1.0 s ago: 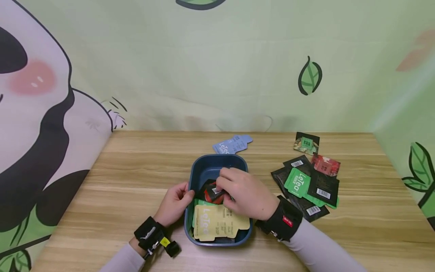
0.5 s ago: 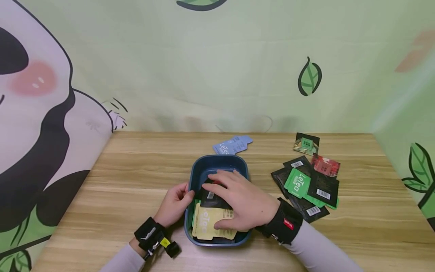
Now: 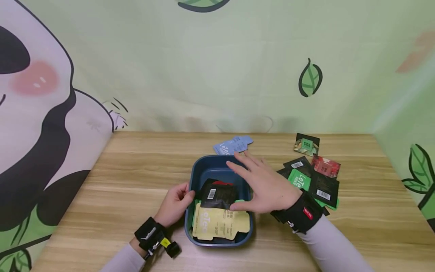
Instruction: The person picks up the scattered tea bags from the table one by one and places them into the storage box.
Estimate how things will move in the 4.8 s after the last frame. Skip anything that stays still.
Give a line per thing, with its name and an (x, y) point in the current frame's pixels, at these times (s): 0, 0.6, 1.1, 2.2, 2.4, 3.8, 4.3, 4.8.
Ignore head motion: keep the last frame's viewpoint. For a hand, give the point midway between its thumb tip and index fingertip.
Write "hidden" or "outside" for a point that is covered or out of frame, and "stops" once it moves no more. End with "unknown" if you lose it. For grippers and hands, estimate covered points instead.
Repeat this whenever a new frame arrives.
black tea bag with barcode: (324, 189) (322, 189) (321, 188) (324, 182) (320, 180) (224, 214) (215, 195) (218, 180)
right hand: (227, 180) (282, 180) (301, 183) (312, 179) (309, 174) (215, 204) (211, 210) (216, 201)

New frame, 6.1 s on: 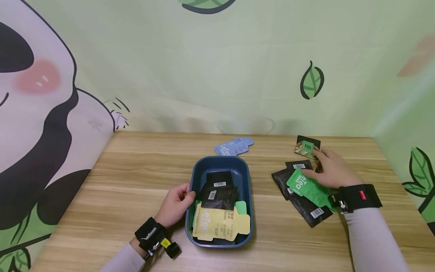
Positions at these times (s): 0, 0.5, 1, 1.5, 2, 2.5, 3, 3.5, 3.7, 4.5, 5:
red and black tea bag: hidden (331, 171) (333, 172) (328, 171) (296, 160) (253, 190) (227, 216) (215, 220) (210, 219) stops
green LeTea packet: (311, 190) (311, 190) (311, 190) (311, 190) (311, 190) (311, 190) (311, 190) (311, 190) (311, 190) (311, 190) (304, 184)
right hand: (298, 158) (320, 164) (323, 167) (318, 168) (288, 160) (246, 186) (221, 207) (211, 216) (212, 218) (249, 175) (285, 173)

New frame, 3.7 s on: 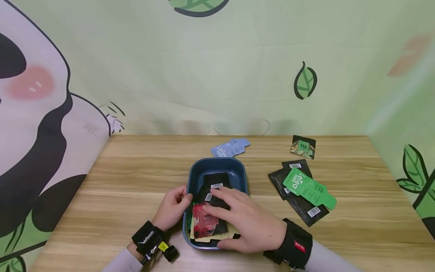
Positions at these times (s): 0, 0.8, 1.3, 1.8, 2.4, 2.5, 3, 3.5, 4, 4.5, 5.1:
green LeTea packet: (309, 189) (309, 189) (299, 183) (299, 183) (274, 170) (267, 170) (226, 183) (212, 198) (212, 196) (213, 184) (213, 184)
right hand: (209, 220) (246, 175) (282, 173) (290, 178) (268, 166) (262, 166) (224, 177) (210, 190) (209, 189) (211, 191) (256, 191)

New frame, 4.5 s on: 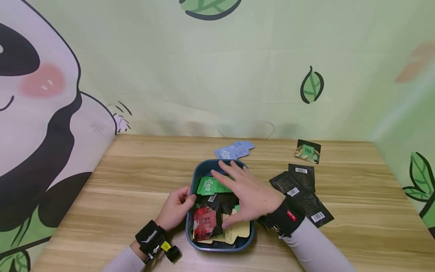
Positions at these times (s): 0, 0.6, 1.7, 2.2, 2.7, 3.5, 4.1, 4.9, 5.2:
black tea bag with barcode: (315, 212) hidden (311, 209) (313, 207) (290, 197) (220, 222) (210, 225) stops
right hand: (215, 192) (260, 193) (299, 202) (303, 202) (280, 194) (217, 213) (207, 216) (273, 184) (278, 182)

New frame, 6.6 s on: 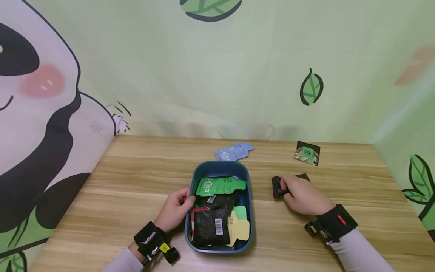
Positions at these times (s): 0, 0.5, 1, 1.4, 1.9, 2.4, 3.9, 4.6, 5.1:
black tea bag with barcode: (279, 187) (250, 200) (222, 226) (220, 226) (223, 230) stops
black tea bag with barcode: (302, 178) (302, 178) (302, 178) (302, 178) (302, 178) (302, 178) (292, 186) (251, 199) (234, 218)
right hand: (277, 187) (254, 199) (227, 218) (224, 221) (217, 215) (253, 177) (289, 184) (252, 192) (233, 211)

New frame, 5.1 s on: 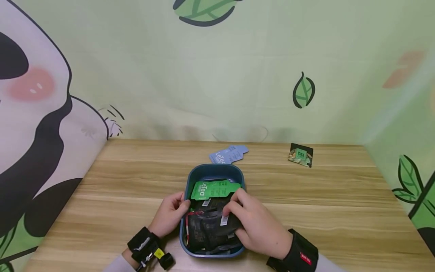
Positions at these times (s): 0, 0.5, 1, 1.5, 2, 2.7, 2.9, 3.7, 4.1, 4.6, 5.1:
black tea bag with barcode: (229, 221) (225, 220) (219, 226) (223, 228) stops
black tea bag with green label: (300, 155) (300, 155) (300, 155) (300, 155) (300, 155) (297, 155) (296, 155) (292, 164) (274, 171) (241, 177) (218, 196)
right hand: (228, 214) (219, 217) (214, 215) (230, 192) (261, 169) (281, 154) (282, 155) (281, 162) (265, 167) (235, 174) (214, 190)

